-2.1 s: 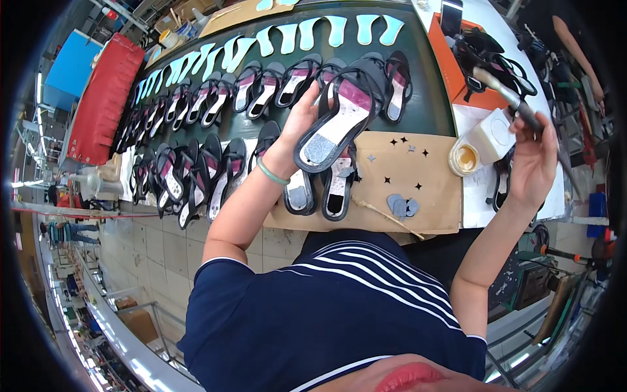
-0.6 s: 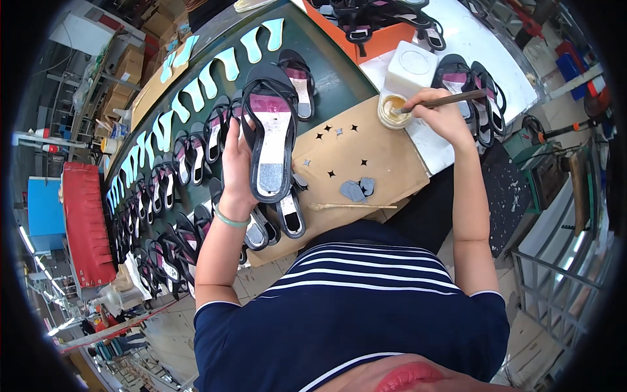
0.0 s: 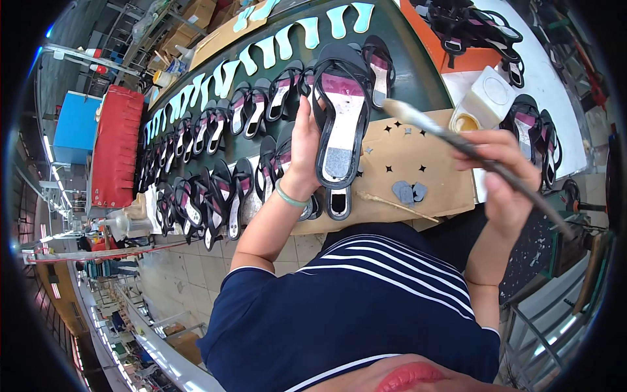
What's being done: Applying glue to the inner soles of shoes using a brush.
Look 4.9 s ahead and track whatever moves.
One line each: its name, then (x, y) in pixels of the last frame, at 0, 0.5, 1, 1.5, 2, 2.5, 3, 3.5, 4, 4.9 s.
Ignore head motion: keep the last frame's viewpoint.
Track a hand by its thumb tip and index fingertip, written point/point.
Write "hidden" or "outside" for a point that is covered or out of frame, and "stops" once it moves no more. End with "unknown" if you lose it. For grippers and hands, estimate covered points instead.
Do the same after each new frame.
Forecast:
long-handled glue brush: (480, 160) (400, 154) (399, 145) (399, 148) (397, 149) (399, 151) (434, 158) (571, 134) (539, 173) (531, 168)
black strappy sandal with grey heel patch: (342, 116) (346, 123) (344, 124) (343, 128) (343, 128) (345, 128) (345, 126) (354, 113) (411, 65) (430, 72)
left hand: (302, 97)/(349, 99) (301, 101)/(350, 100) (301, 102)/(350, 104) (300, 103)/(352, 106) (298, 102)/(350, 105) (301, 103)/(352, 108) (299, 102)/(350, 102) (320, 85)/(364, 95) (393, 48)/(411, 62) (421, 58)/(420, 73)
right hand: (491, 173)/(477, 150) (370, 128)/(368, 111) (362, 117)/(361, 102) (360, 117)/(359, 103) (358, 117)/(358, 104) (362, 116)/(362, 103) (381, 122)/(380, 119) (592, 176)/(582, 148) (562, 197)/(552, 186) (554, 188)/(543, 177)

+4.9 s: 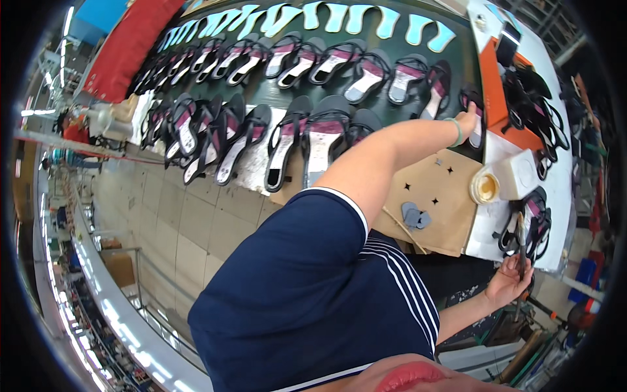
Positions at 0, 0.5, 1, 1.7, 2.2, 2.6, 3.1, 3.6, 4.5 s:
long-handled glue brush: (521, 247) (515, 238) (518, 227) (520, 237) (534, 204) (531, 226) (489, 222) (455, 207) (456, 196)
black strappy sandal with screws in heel: (184, 127) (184, 127) (183, 131) (174, 122) (288, 66) (431, 160) stops
left hand: (474, 104)/(463, 115) (257, 122)/(244, 110) (216, 161)/(196, 147) (165, 116)/(166, 120) (267, 66)/(311, 63) (412, 135)/(436, 153) (413, 136)/(433, 155) (410, 139)/(430, 148) (414, 141)/(428, 146)
right hand: (531, 272)/(527, 259) (519, 253)/(520, 238) (525, 232)/(524, 215) (507, 217)/(506, 212) (515, 187)/(509, 191) (523, 202)/(513, 204) (476, 199)/(477, 188) (450, 179)/(454, 172) (453, 171)/(457, 164)

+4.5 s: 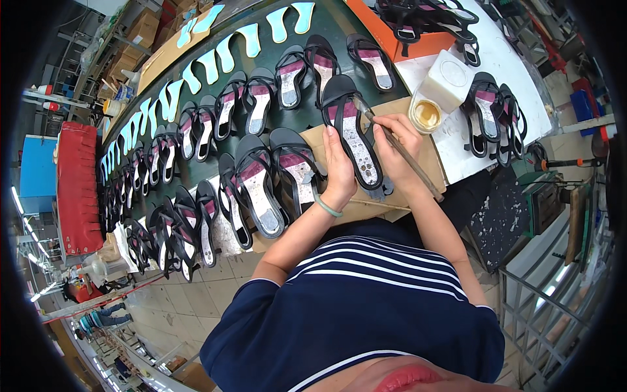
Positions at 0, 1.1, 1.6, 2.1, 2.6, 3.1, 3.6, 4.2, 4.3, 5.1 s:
long-handled glue brush: (398, 147) (393, 146) (400, 141) (403, 137) (399, 138) (411, 132) (423, 130) (394, 147) (395, 147) (381, 153)
left hand: (328, 128)/(346, 122) (323, 130)/(343, 120) (325, 130)/(343, 124) (325, 130)/(346, 125) (328, 130)/(349, 125) (326, 128)/(353, 124) (322, 126)/(350, 118) (315, 125)/(350, 117) (316, 126)/(348, 117) (313, 130)/(342, 118)
right hand: (379, 127)/(378, 120) (378, 127)/(376, 120) (378, 123)/(377, 117) (378, 122)/(375, 116) (370, 125)/(368, 118) (375, 122)/(371, 116) (396, 128)/(391, 122) (373, 129)/(373, 119) (374, 126)/(375, 118) (368, 127)/(371, 119)

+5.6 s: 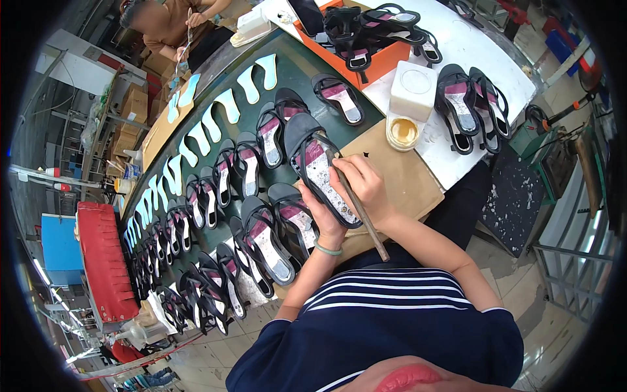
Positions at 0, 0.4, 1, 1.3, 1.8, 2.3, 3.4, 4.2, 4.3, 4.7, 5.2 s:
long-handled glue brush: (356, 201) (351, 213) (347, 221) (350, 231) (369, 246) (390, 245) (466, 133) (399, 174) (401, 168) (400, 135) (399, 136)
black strappy sandal with screws in heel: (319, 169) (311, 168) (305, 164) (304, 160) (309, 164) (312, 169) (319, 175) (339, 175) stops
left hand: (298, 188)/(323, 166) (301, 188)/(317, 175) (298, 193)/(303, 174) (311, 197)/(297, 182) (307, 202)/(299, 177) (295, 194)/(298, 169) (293, 184)/(313, 169) (299, 178)/(340, 166) stops
right hand: (336, 173)/(339, 163) (332, 180)/(338, 174) (328, 190)/(340, 191) (329, 197)/(339, 197) (345, 212)/(351, 210) (368, 224)/(373, 222) (439, 139)/(433, 138) (365, 170)/(360, 162) (366, 168)/(359, 162) (365, 153)/(360, 152) (368, 158)/(363, 156)

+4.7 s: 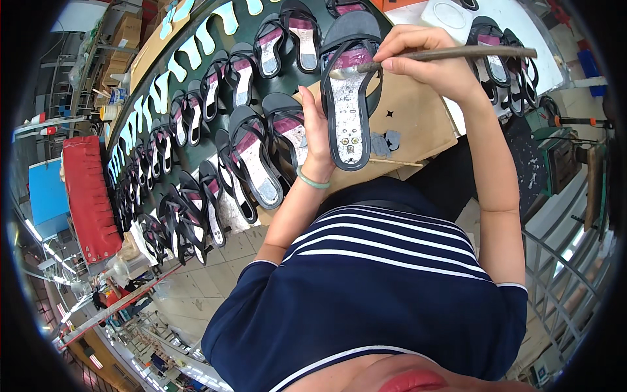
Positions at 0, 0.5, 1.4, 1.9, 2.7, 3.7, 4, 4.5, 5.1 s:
long-handled glue brush: (433, 55) (433, 54) (443, 145) (440, 105) (402, 101) (384, 106) (393, 100) (413, 85) (437, 138)
black strappy sandal with screws in heel: (350, 92) (349, 91) (331, 89) (341, 93) (366, 127) (388, 140) (384, 141) (380, 138) (354, 99)
left hand: (298, 88)/(350, 79) (297, 88)/(347, 78) (285, 85)/(326, 68) (292, 81)/(339, 66) (334, 66)/(385, 82) (380, 106)/(401, 91) (371, 90)/(395, 95) (351, 85)/(385, 117) (295, 68)/(357, 68)
right hand: (388, 65)/(382, 62) (392, 69)/(385, 67) (403, 141)/(398, 136) (413, 130)/(407, 126) (399, 140)/(382, 143) (399, 135)/(378, 150) (403, 126)/(384, 140) (416, 113)/(398, 121) (448, 158)/(434, 134)

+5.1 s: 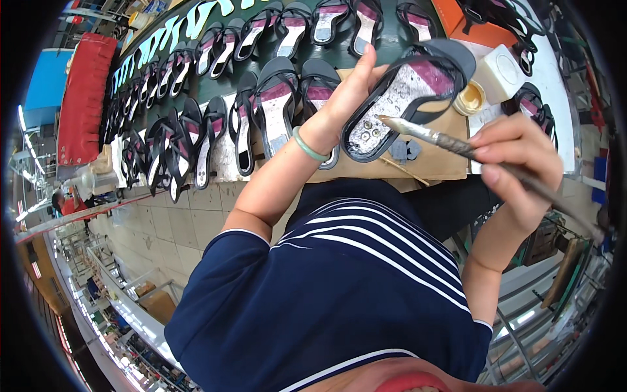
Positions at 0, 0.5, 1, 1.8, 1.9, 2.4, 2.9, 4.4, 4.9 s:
long-handled glue brush: (485, 157) (492, 154) (484, 166) (452, 168) (455, 171) (476, 166) (531, 140) (461, 124) (456, 109)
black strappy sandal with screws in heel: (404, 96) (381, 67) (361, 56) (368, 62) (368, 63) (365, 67) (369, 70) (404, 129) (410, 135)
left hand: (367, 43)/(416, 71) (322, 33)/(384, 37) (299, 40)/(353, 25) (305, 37)/(365, 28) (308, 37)/(365, 27) (308, 38)/(363, 27) (323, 47)/(369, 43) (415, 95)/(434, 97) (419, 69)/(437, 96)
right hand: (488, 177)/(484, 152) (483, 157)/(484, 139) (470, 160)/(475, 146) (430, 158)/(431, 149) (433, 163)/(431, 154) (461, 169)/(459, 157) (549, 160)/(542, 141) (449, 152)/(441, 148) (453, 140)/(425, 147)

